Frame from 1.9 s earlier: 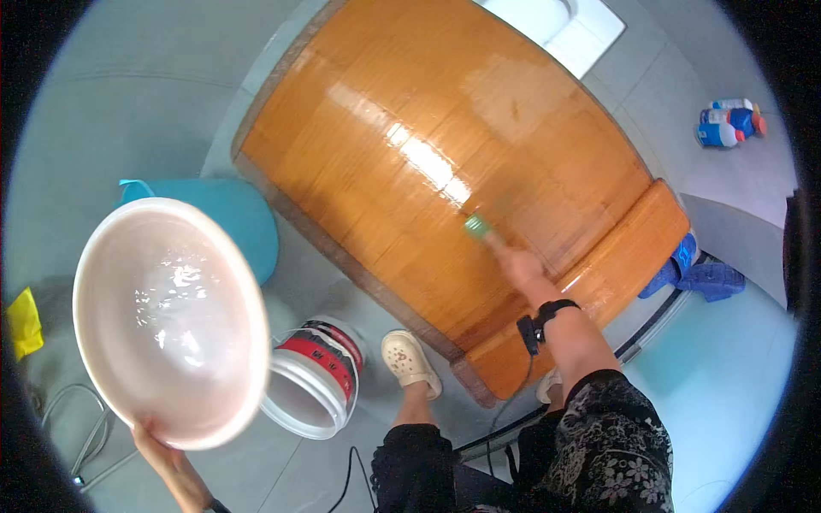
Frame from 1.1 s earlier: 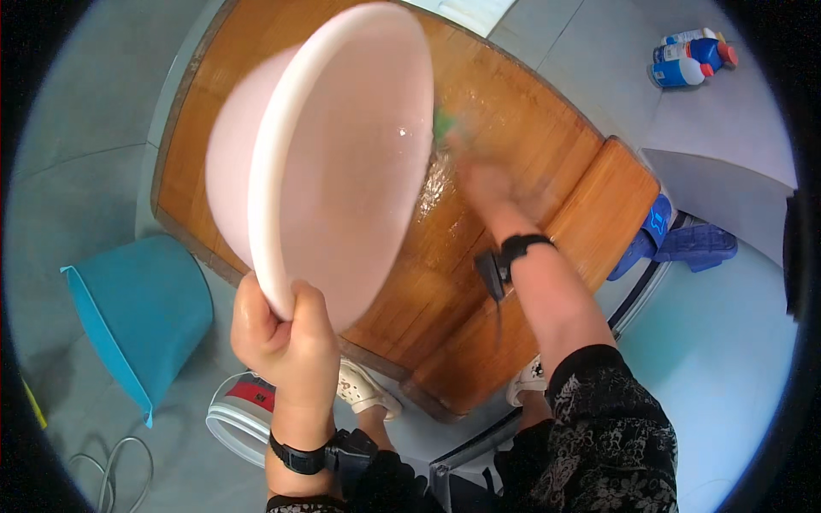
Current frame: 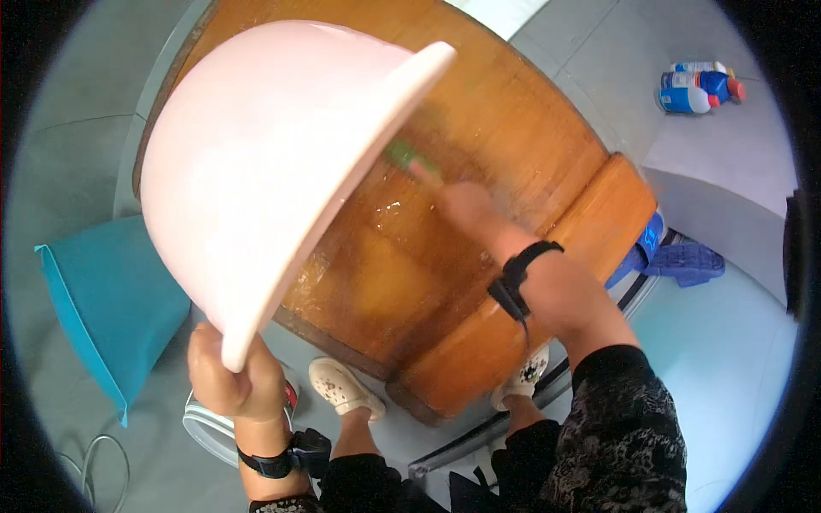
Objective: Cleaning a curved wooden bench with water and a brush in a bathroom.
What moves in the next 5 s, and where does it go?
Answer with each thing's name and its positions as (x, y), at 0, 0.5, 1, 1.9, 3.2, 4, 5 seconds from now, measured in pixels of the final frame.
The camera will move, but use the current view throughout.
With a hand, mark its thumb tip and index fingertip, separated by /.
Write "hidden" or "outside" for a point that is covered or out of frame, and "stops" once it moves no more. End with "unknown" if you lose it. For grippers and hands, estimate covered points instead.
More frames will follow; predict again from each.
pale pink plastic basin: (272, 173) (219, 301) (233, 302) (237, 292) (234, 293) (207, 322) (244, 325)
green scrub brush: (413, 162) (495, 51) (409, 113) (456, 64) (427, 210) (348, 275) (379, 271)
left hand: (232, 322)/(231, 326) (188, 395)/(177, 382) (209, 390)/(198, 377) (214, 372)/(206, 360) (221, 373)/(209, 363) (238, 416)/(208, 402) (258, 416)/(242, 401)
right hand: (461, 164)/(453, 145) (472, 79)/(479, 94) (439, 135)/(447, 134) (457, 80)/(459, 52) (483, 186)/(477, 162) (393, 287)/(371, 271) (414, 278)/(407, 271)

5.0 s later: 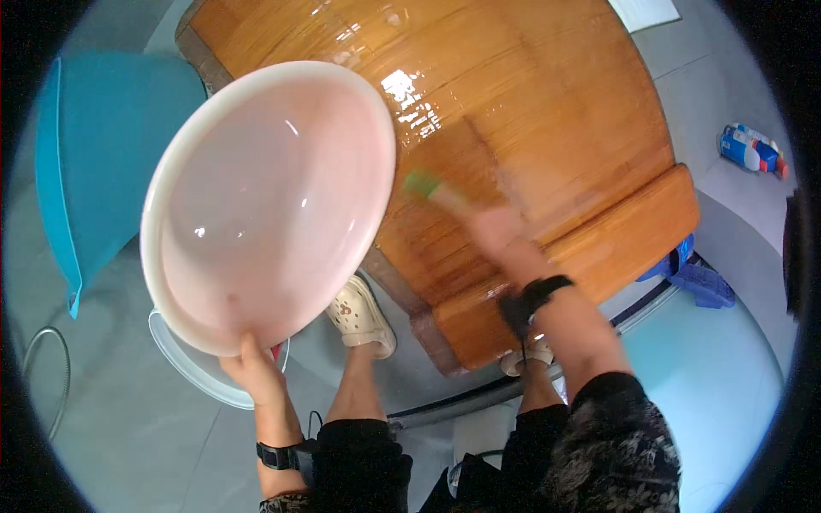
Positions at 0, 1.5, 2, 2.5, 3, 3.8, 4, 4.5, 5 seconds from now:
pale pink plastic basin: (266, 206) (242, 195) (248, 179) (245, 176) (253, 175) (231, 171) (170, 183) (220, 176) (233, 192)
green scrub brush: (434, 191) (516, 159) (608, 126) (522, 110) (614, 61) (392, 177) (479, 71) (366, 218) (488, 210)
left hand: (253, 332)/(233, 309) (262, 307)/(239, 290) (268, 301)/(241, 277) (252, 299)/(221, 276) (254, 294)/(220, 270) (247, 294)/(220, 270) (220, 313)/(182, 292) (233, 310)/(199, 283) (262, 308)/(253, 287)
right hand: (471, 209)/(463, 201) (532, 192)/(531, 172) (593, 148)/(606, 129) (566, 133)/(570, 110) (606, 77)/(612, 70) (469, 134)/(469, 116) (438, 151)/(436, 126) (370, 236)/(374, 228) (505, 237)/(494, 217)

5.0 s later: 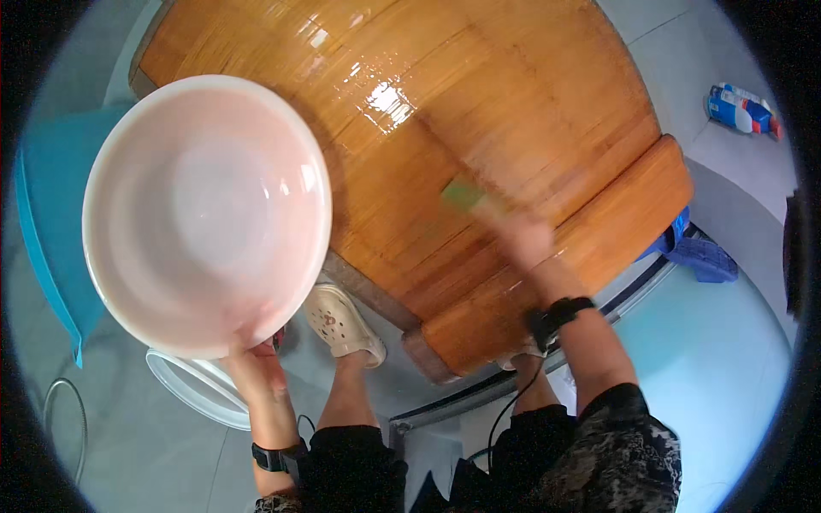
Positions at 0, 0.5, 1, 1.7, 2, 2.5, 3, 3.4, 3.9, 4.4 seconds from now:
pale pink plastic basin: (207, 215) (229, 214) (283, 236) (349, 285) (364, 282) (361, 293) (331, 290) (343, 293) (333, 290) (368, 291)
green scrub brush: (472, 201) (604, 129) (513, 230) (594, 157) (513, 300) (598, 275) (569, 226) (591, 246) (570, 243) (590, 272)
partly rolled bamboo mat: (419, 128) (419, 128) (419, 128) (419, 128) (419, 128) (434, 118) (428, 89) (417, 95) (419, 104) (443, 98)
left hand: (247, 326)/(238, 306) (272, 315)/(262, 299) (294, 357)/(284, 335) (395, 424)/(385, 399) (392, 404)/(380, 375) (395, 408)/(381, 379) (365, 409)/(355, 380) (369, 403)/(359, 377) (373, 400)/(359, 371) (380, 400)/(367, 377)
right hand: (493, 227)/(479, 207) (566, 170)/(562, 163) (520, 245)/(543, 205) (584, 158)/(597, 158) (523, 328)/(523, 302) (572, 285)/(575, 274) (550, 261)/(555, 260) (565, 252)/(570, 259) (532, 239)/(529, 233) (549, 275)/(551, 264)

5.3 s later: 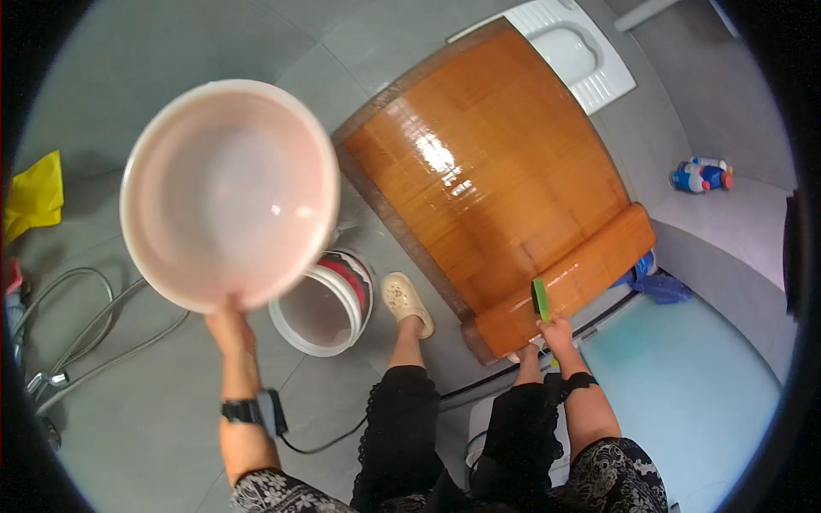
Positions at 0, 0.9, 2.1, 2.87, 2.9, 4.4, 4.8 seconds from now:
pale pink plastic basin: (230, 196) (228, 189) (431, 261) (426, 213) (427, 214) (374, 187) (333, 190)
green scrub brush: (543, 310) (527, 326) (494, 238) (557, 165) (540, 171) (501, 161) (469, 152)
left hand: (230, 292)/(223, 279) (219, 231)/(223, 230) (391, 307)/(385, 292) (377, 230)/(369, 229) (376, 230)/(369, 229) (355, 230)/(349, 233) (323, 241)/(317, 246)
right hand: (538, 323)/(542, 323) (524, 341)/(529, 341) (505, 248)/(501, 237) (542, 198)/(546, 186) (539, 198)/(544, 185) (482, 208)/(471, 188) (447, 205)/(438, 183)

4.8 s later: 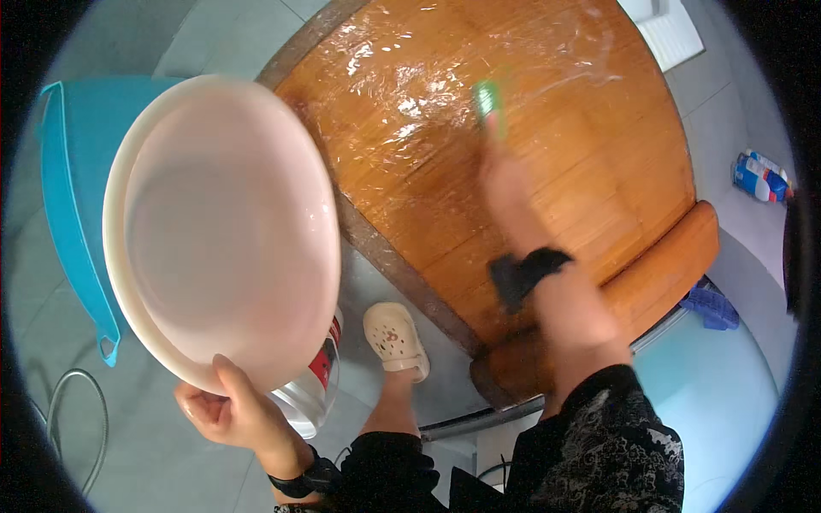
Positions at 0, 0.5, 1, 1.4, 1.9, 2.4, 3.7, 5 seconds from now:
pale pink plastic basin: (222, 235) (166, 224) (156, 218) (229, 210) (291, 243) (395, 246) (494, 178) (25, 233)
green scrub brush: (489, 112) (449, 77) (406, 46) (461, 175) (465, 152) (498, 229) (662, 133) (640, 142)
left hand: (218, 361)/(212, 368) (190, 378)/(177, 385) (197, 367)/(185, 374) (257, 330)/(244, 333) (257, 333)/(248, 333) (337, 340)/(327, 347) (396, 301)/(367, 266) (50, 326)/(66, 298)
right hand: (450, 200)/(435, 165) (381, 143)/(387, 149) (409, 121)/(407, 113) (474, 210)/(465, 181) (494, 190)/(474, 157) (511, 261)/(496, 237) (641, 147)/(642, 143) (625, 171)/(629, 154)

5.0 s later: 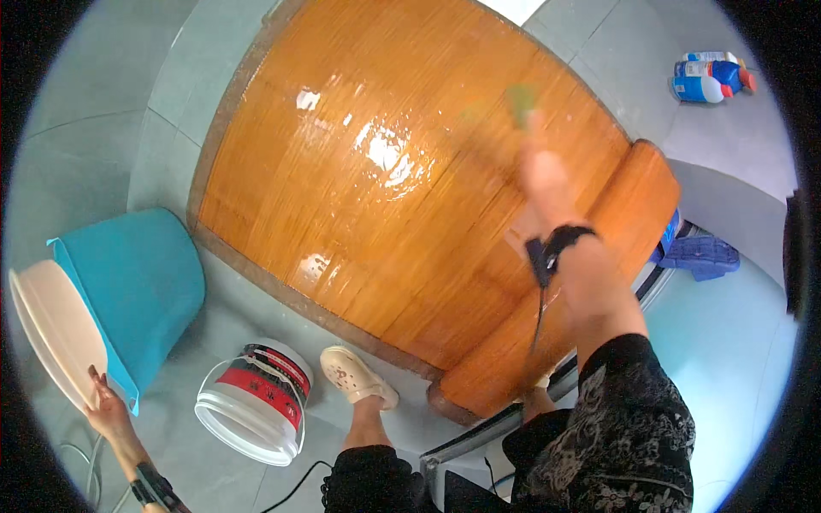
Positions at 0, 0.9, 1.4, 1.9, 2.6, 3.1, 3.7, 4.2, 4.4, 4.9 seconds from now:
pale pink plastic basin: (59, 331) (72, 320) (85, 310) stops
green scrub brush: (525, 113) (573, 216) (604, 293) (628, 342) (518, 268) (437, 254) (557, 97) (420, 141) (509, 48) (425, 102)
partly rolled bamboo mat: (423, 190) (450, 229) (450, 237) (482, 259) (426, 244) (400, 235) (425, 169) stops
left hand: (87, 393)/(97, 374) (523, 375)/(508, 326) (511, 350)/(488, 302) (517, 388)/(506, 343) (453, 394)/(442, 350) (332, 335)/(321, 318) (290, 288)/(271, 257) (292, 291)/(270, 263) (295, 287)/(273, 259) (298, 284)/(275, 254)
right hand: (518, 151)/(520, 131) (568, 241)/(585, 227) (576, 300)/(572, 291) (588, 352)/(594, 335) (512, 284)/(528, 280) (468, 279)/(449, 254) (538, 144)/(539, 113) (474, 126)/(470, 109) (491, 102)/(494, 97) (472, 115)/(481, 103)

